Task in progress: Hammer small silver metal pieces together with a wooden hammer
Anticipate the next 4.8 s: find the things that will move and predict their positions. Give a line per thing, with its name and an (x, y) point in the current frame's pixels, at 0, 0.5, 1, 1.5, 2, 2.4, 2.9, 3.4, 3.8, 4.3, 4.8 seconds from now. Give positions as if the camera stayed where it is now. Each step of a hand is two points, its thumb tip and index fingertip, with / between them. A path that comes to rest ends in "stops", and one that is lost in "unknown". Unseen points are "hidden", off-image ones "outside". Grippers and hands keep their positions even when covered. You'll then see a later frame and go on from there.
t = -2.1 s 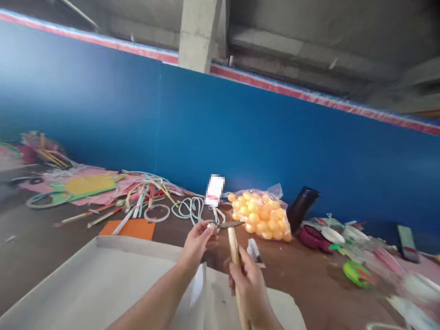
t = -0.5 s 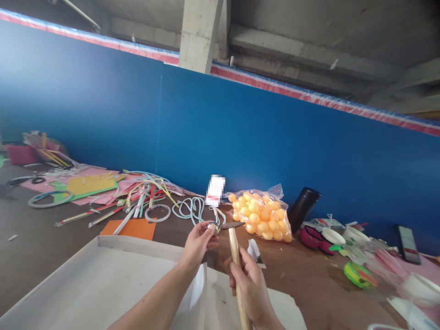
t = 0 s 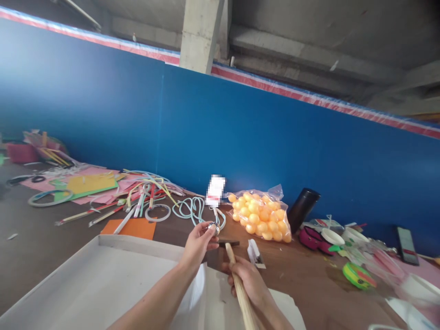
small round silver metal piece: (214, 228) (214, 229) (214, 229) (214, 229) (215, 231) (216, 231) (216, 231) (217, 231) (217, 231) (223, 233) (214, 226)
tiny metal pin: hidden hidden hidden hidden hidden hidden hidden hidden (262, 239) (241, 242) (229, 218)
left hand: (215, 225)/(213, 224) (215, 226)/(213, 224) (215, 226)/(213, 224) (215, 226)/(213, 224) (217, 226)/(214, 225) (218, 226)/(215, 225) (218, 227)/(215, 225) (218, 228)/(216, 225) (219, 227)/(215, 224) (221, 230)/(223, 228) (210, 222)/(214, 223)
right hand: (230, 263)/(225, 264) (229, 259)/(223, 262) (258, 246)/(255, 243) (262, 250)/(259, 249) (257, 255)/(255, 251) (258, 255)/(255, 253) (258, 255)/(254, 254) (256, 254)/(253, 253) (264, 239)/(264, 242) (244, 246)/(242, 241) (232, 222)/(229, 221)

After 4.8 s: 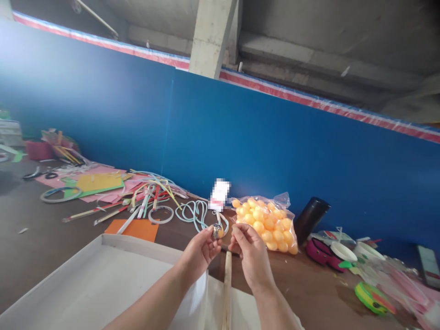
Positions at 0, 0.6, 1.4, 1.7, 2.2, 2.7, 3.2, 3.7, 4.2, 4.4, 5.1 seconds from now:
small round silver metal piece: (217, 233) (222, 239) (225, 241) (225, 242) (225, 241) (226, 242) (227, 241) (226, 241) (227, 243) (227, 242) (216, 235)
tiny metal pin: (233, 225) (231, 241) (230, 242) (230, 243) (230, 244) (230, 246) (230, 245) (230, 245) hidden hidden hidden
left hand: (213, 228)/(217, 230) (218, 235)/(222, 235) (222, 238)/(226, 235) (222, 238)/(227, 235) (222, 239)/(228, 235) (223, 239)/(227, 236) (223, 239)/(228, 237) (224, 238)/(227, 237) (225, 240)/(228, 237) (225, 240)/(228, 237) (214, 230)/(214, 232)
right hand: (236, 230)/(233, 229) (237, 242)/(236, 235) (235, 242)/(233, 244) (234, 243)/(231, 247) (234, 243)/(233, 250) (234, 244)/(233, 249) (234, 245)/(233, 249) (234, 245)/(233, 249) (233, 245)/(233, 250) (232, 244)/(233, 248) (228, 285)/(226, 272)

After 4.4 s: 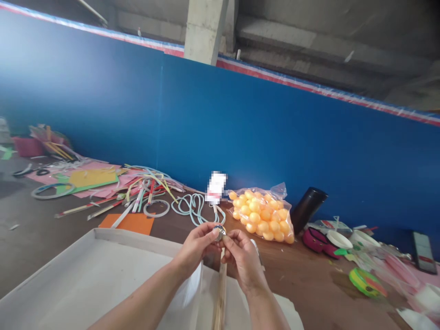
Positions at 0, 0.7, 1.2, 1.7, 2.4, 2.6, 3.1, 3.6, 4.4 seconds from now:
wooden-handled hammer: (222, 280) (224, 272) (233, 244) (228, 244) (230, 244) (225, 246) (225, 247) stops
small round silver metal piece: (220, 233) (210, 226) (204, 218) stops
left hand: (218, 231)/(222, 228) (208, 221)/(208, 223) (202, 216)/(202, 217) (203, 217)/(202, 218) (201, 216)/(204, 217) (200, 217)/(203, 217) (201, 217)/(206, 212) (201, 217)/(205, 210) (200, 216)/(203, 215)
right hand: (225, 234)/(226, 239) (223, 273)/(221, 261) (232, 250)/(238, 229) (229, 256)/(231, 231) (231, 257)/(236, 232) (228, 260)/(229, 234) (227, 259)/(228, 235) (225, 261)/(226, 237) (224, 260)/(224, 237)

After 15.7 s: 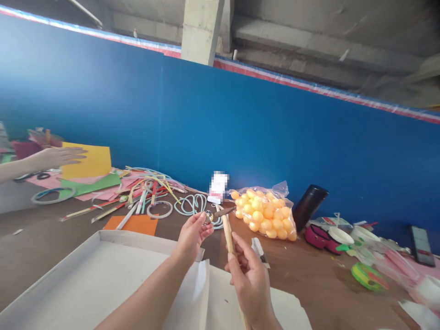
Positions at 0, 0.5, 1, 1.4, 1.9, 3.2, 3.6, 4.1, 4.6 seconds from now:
wooden-handled hammer: (230, 247) (228, 248) (232, 246) (231, 246) (227, 248) (226, 248) (227, 246) (233, 260) (225, 271)
right hand: (232, 253)/(234, 234) (230, 256)/(231, 236) (233, 254)/(235, 234) (232, 254)/(234, 234) (229, 256)/(231, 236) (227, 256)/(230, 236) (228, 256)/(231, 236) (231, 254)/(232, 240) (233, 256)/(231, 251)

